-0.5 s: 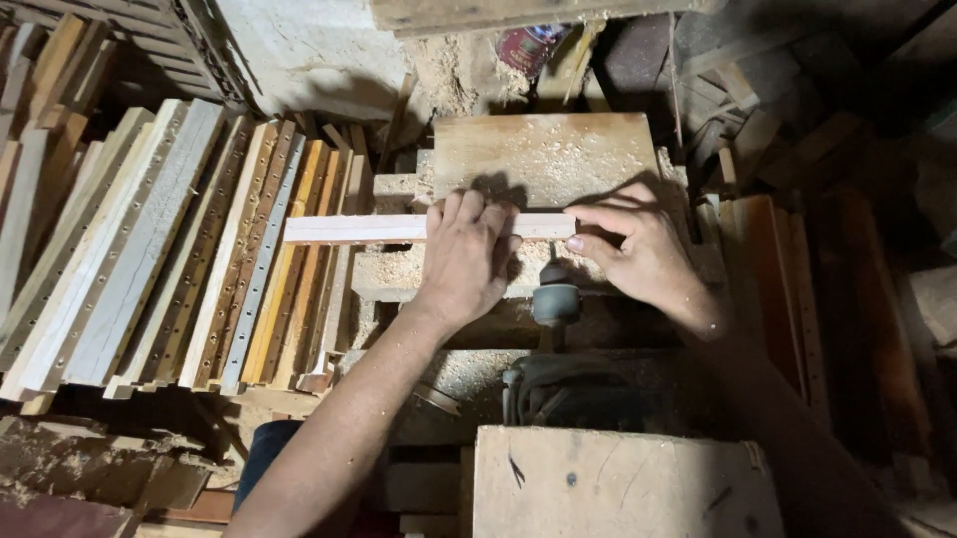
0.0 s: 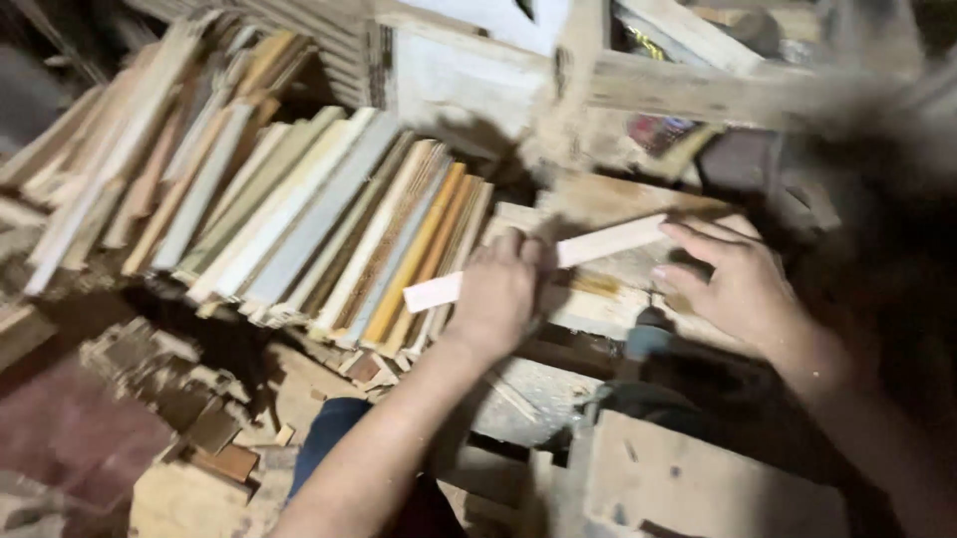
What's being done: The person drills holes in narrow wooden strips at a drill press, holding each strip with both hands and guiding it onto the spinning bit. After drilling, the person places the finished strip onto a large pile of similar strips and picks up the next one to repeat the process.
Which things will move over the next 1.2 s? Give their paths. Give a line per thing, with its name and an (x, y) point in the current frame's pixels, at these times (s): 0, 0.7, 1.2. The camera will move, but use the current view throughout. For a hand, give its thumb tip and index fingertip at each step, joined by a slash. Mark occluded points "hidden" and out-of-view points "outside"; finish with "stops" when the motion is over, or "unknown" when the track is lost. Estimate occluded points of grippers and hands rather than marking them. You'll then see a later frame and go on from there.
narrow wooden strip with pale pink and reddish-brown faces: (535, 262) (247, 218) (247, 219)
left hand: (540, 296)/(533, 264) (279, 204)/(266, 195) (397, 258)/(364, 197)
right hand: (661, 271)/(662, 226) (308, 179)/(293, 171) (411, 242)/(399, 200)

